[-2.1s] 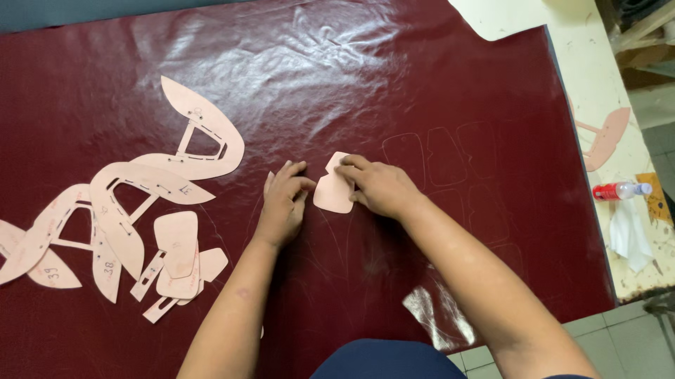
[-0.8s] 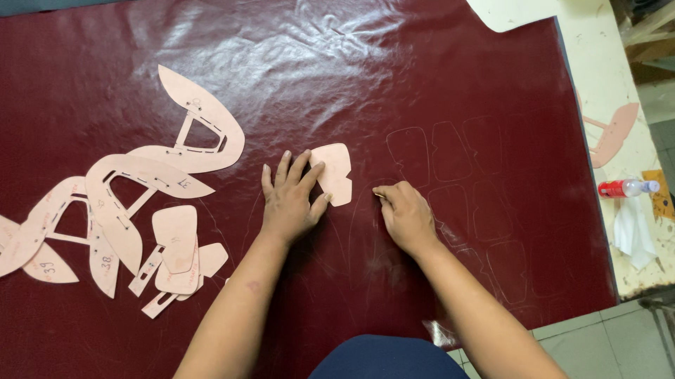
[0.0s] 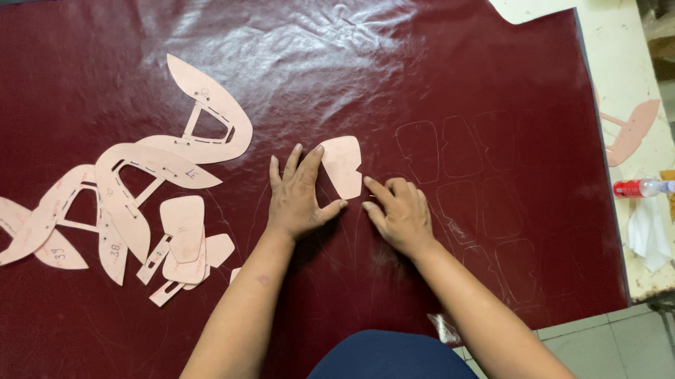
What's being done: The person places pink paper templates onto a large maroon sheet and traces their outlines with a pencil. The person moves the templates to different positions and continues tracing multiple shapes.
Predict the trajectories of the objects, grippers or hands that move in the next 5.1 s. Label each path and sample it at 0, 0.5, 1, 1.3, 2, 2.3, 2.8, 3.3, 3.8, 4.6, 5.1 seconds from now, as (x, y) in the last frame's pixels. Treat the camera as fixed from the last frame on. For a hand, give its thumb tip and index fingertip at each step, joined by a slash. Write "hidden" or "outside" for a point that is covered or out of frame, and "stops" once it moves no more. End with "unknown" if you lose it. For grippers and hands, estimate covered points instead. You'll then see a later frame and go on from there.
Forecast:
thin tracing pencil: hidden hidden hidden hidden (372, 204) (370, 204) (369, 205) (366, 205) (371, 213) (378, 190) (373, 187)
left hand: (344, 205)/(318, 147) (341, 203)/(322, 152) (339, 204)/(330, 167) (322, 191)/(327, 165) (336, 200)/(324, 163) (335, 199)/(323, 163) (327, 192)/(319, 158) (326, 198)/(314, 158) (329, 207)/(314, 165) (343, 198)/(325, 158) (321, 185)/(321, 156)
right hand: (367, 206)/(369, 181) (359, 216)/(358, 188) (363, 219)/(362, 191) (360, 219)/(358, 191) (359, 218)/(359, 187) (358, 218)/(359, 188) (357, 220)/(358, 190) (356, 221)/(358, 192) (361, 229)/(362, 196) (367, 196)/(368, 166) (362, 194)/(363, 164)

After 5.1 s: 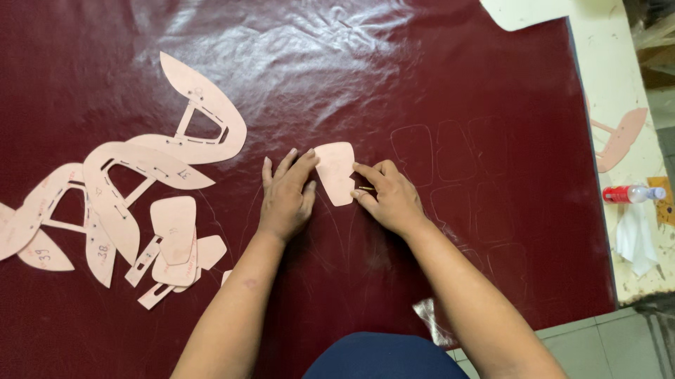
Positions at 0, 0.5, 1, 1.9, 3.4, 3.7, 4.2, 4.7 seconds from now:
plain pink notched paper template: (335, 172) (336, 171) (336, 170) (335, 169) (385, 179) stops
pink notched paper template with red print: (174, 227) (174, 227) (174, 227) (174, 227) (174, 227) (174, 227) (219, 208) (417, 244)
thin tracing pencil: (365, 188) (373, 188) (368, 188) (369, 187) hidden (538, 224) (530, 221) hidden
left hand: (315, 186)/(316, 158) (331, 195)/(322, 168) (331, 195)/(323, 168) (300, 176)/(300, 150) (364, 198)/(351, 167) (341, 254)/(326, 242) (241, 254)/(234, 255) (403, 244)/(419, 223)
right hand: (355, 195)/(356, 166) (362, 189)/(355, 164) (354, 197)/(356, 166) (354, 200)/(357, 164) (521, 226)/(526, 210) (526, 220)/(533, 208) (517, 216)/(525, 206) (449, 235)/(439, 219)

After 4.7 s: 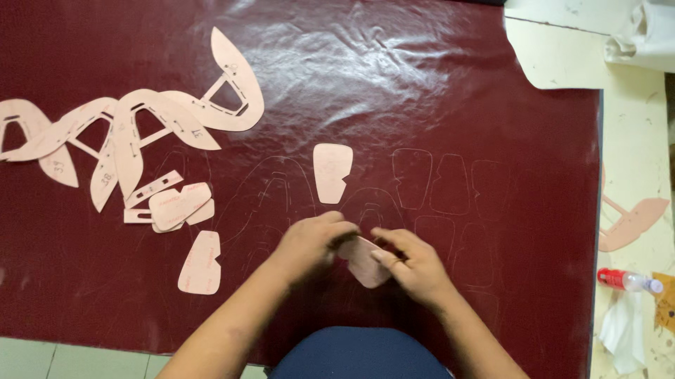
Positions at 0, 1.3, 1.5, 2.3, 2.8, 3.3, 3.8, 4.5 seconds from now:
pink notched paper template with red print: (366, 262) (370, 155) stops
left hand: (334, 246)/(354, 230) (321, 181)/(321, 158) stops
right hand: (380, 252)/(379, 235) (369, 194)/(375, 174) (368, 193)/(375, 174) stops

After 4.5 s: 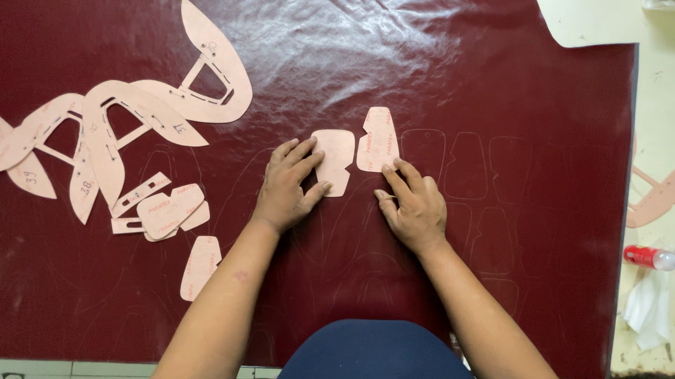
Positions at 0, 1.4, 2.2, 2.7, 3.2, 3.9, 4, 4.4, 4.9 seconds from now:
plain pink notched paper template: (334, 160) (334, 160) (333, 163) (332, 169) (339, 193) outside outside (648, 170) (429, 163)
pink notched paper template with red print: (378, 141) (378, 141) (376, 136) (350, 110) stops
left hand: (328, 186)/(321, 154) (328, 185)/(322, 154) (327, 186)/(320, 156) (332, 204)/(319, 165) (343, 216)/(335, 154) (660, 305)/(660, 293) outside (628, 193)/(616, 180) (426, 185)/(415, 174)
right hand: (377, 193)/(386, 168) (379, 192)/(388, 167) (375, 184)/(389, 159) (369, 196)/(383, 171) (585, 329)/(593, 319) outside outside (672, 165)/(649, 160) (668, 161)/(648, 153)

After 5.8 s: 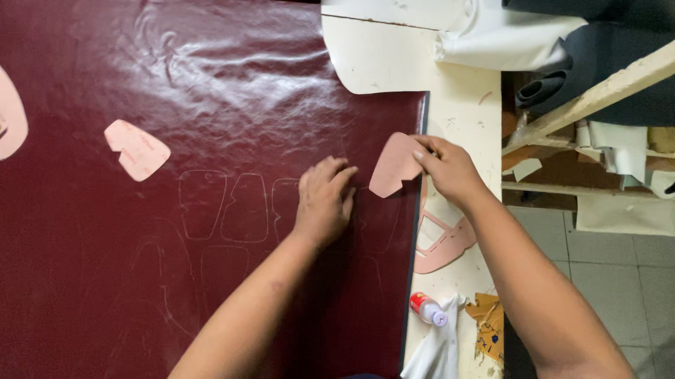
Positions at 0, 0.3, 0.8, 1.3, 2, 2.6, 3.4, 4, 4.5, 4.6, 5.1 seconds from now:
plain pink notched paper template: (395, 164) (385, 150) stops
left hand: (354, 193)/(354, 167) (369, 175)/(363, 143) (367, 177)/(364, 149) (368, 173)/(368, 143) stops
right hand: (416, 154)/(412, 143) (399, 132)/(401, 121) (393, 198)/(390, 193) (404, 182)/(404, 170) (413, 182)/(406, 173) (403, 182)/(400, 167) (410, 182)/(404, 171) (411, 182)/(405, 170) (417, 176)/(414, 163) (417, 181)/(409, 168) (403, 180)/(404, 170)

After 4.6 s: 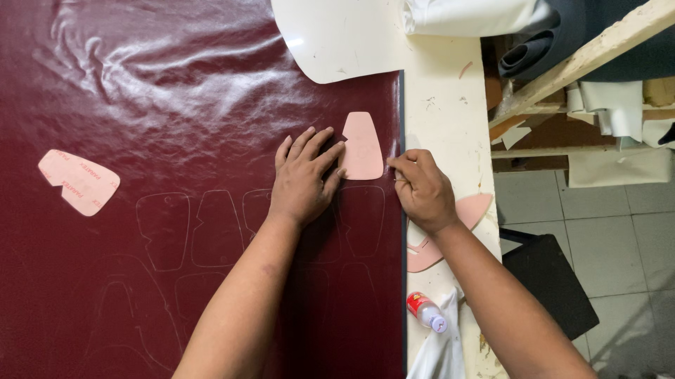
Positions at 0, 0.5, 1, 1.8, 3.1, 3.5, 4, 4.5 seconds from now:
thin tracing pencil: (400, 179) (394, 181) (396, 182) (389, 184) (340, 119) (342, 152) (343, 136) (348, 124)
left hand: (343, 169)/(341, 143) (344, 168)/(342, 142) (345, 170)/(344, 143) (356, 186)/(361, 177) (376, 193)/(366, 168) (378, 198)/(369, 176) (376, 192)/(367, 169) (375, 187)/(368, 161)
right hand: (401, 176)/(391, 162) (385, 177)/(385, 165) (386, 179)/(386, 166) (386, 182)/(384, 169) (348, 140)/(356, 119) (337, 151)/(337, 152) (338, 134)/(341, 135) (342, 120)/(346, 124)

